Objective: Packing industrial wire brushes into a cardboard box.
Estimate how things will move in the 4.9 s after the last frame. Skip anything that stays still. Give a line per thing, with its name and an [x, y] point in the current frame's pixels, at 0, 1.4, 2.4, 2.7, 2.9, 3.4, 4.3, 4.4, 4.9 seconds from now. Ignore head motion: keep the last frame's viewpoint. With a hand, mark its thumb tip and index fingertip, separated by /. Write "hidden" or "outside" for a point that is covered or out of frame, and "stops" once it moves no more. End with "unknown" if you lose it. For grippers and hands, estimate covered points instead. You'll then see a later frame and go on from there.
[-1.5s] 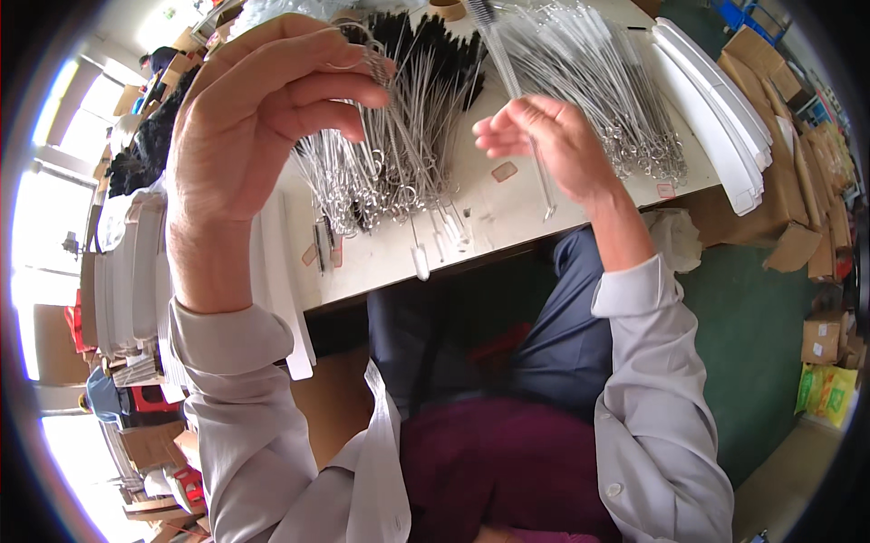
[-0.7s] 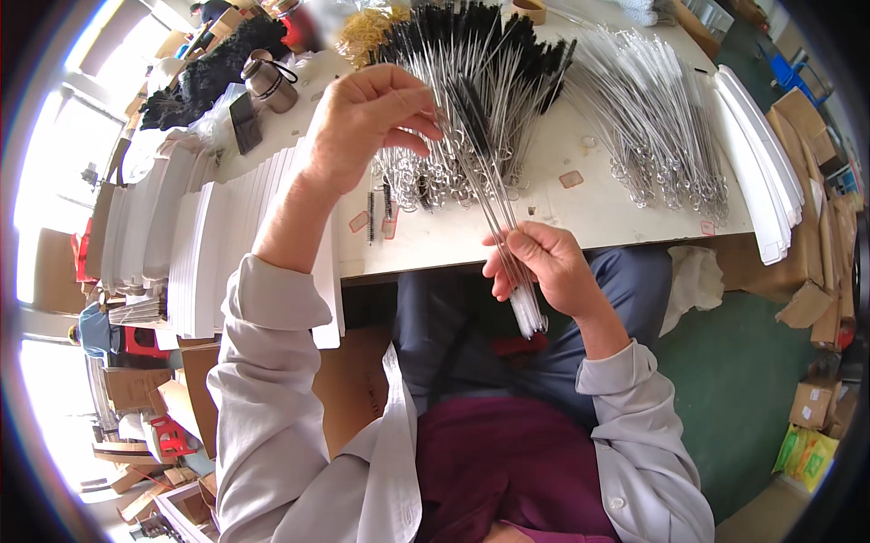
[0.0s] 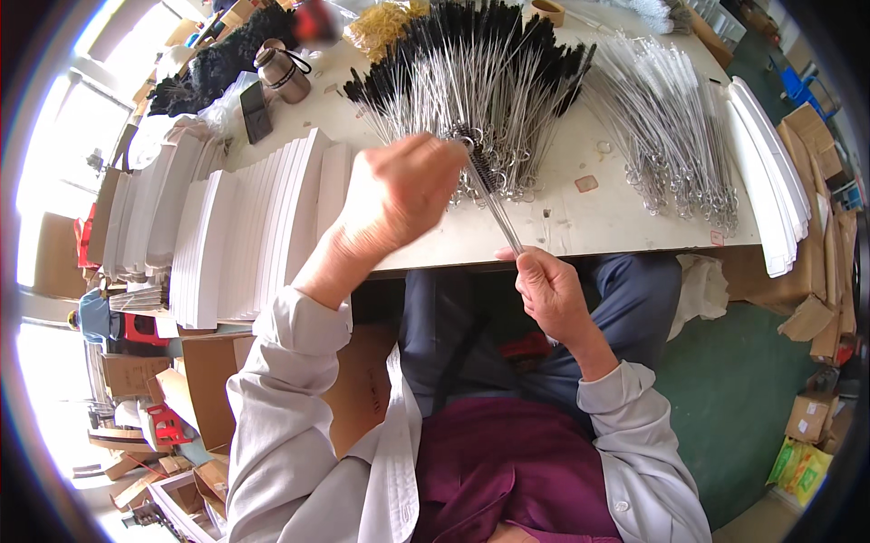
bunch of wire brushes on a ring: [495, 206] [472, 236] [448, 307] [450, 305] [453, 302] [468, 294] hidden hidden hidden
long narrow white carton: [333, 204] [336, 224] [307, 207] [305, 216] [322, 222] [353, 234] [404, 236] [423, 233] [416, 326]
left hand: [451, 159]/[458, 153] [357, 270]/[322, 265] [327, 202]/[342, 183] [324, 208]/[345, 186] [346, 213]/[369, 197] [398, 235]/[419, 231] [450, 267]/[464, 266] [474, 321]/[474, 305] [465, 332]/[477, 292]
right hand: [521, 258]/[498, 263] [499, 278]/[487, 272] [490, 331]/[488, 324] [491, 329]/[491, 328] [492, 325]/[493, 327] [476, 304]/[478, 308] [504, 274]/[511, 284] [516, 272]/[527, 282] [505, 296]/[517, 286]

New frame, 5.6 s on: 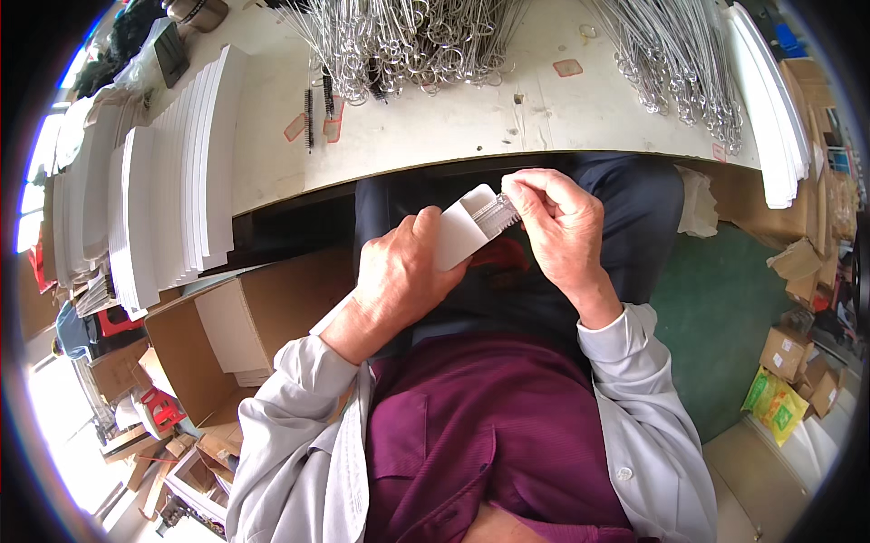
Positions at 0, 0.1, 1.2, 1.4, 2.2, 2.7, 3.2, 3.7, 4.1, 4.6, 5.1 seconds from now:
long narrow white carton: [405, 269] [406, 268] [412, 271] [412, 271] [416, 272] [428, 262] [443, 258] [453, 251] [460, 255] [456, 254] [466, 254]
left hand: [460, 260]/[436, 222] [461, 259]/[437, 222] [469, 263]/[441, 231] [469, 262]/[443, 230] [471, 262]/[444, 236] [472, 260]/[444, 224] [484, 264]/[456, 209] [484, 260]/[471, 205] [481, 263]/[473, 213] [475, 261]/[455, 209] [483, 265]/[463, 226]
right hand: [509, 187]/[510, 181] [505, 189]/[507, 182] [508, 195]/[515, 194] [521, 187]/[527, 180] [489, 213]/[491, 198] [481, 234]/[484, 201] [498, 244]/[477, 232] [501, 234]/[487, 209] [496, 235]/[484, 231] [474, 237]/[473, 229] [485, 228]/[486, 235]

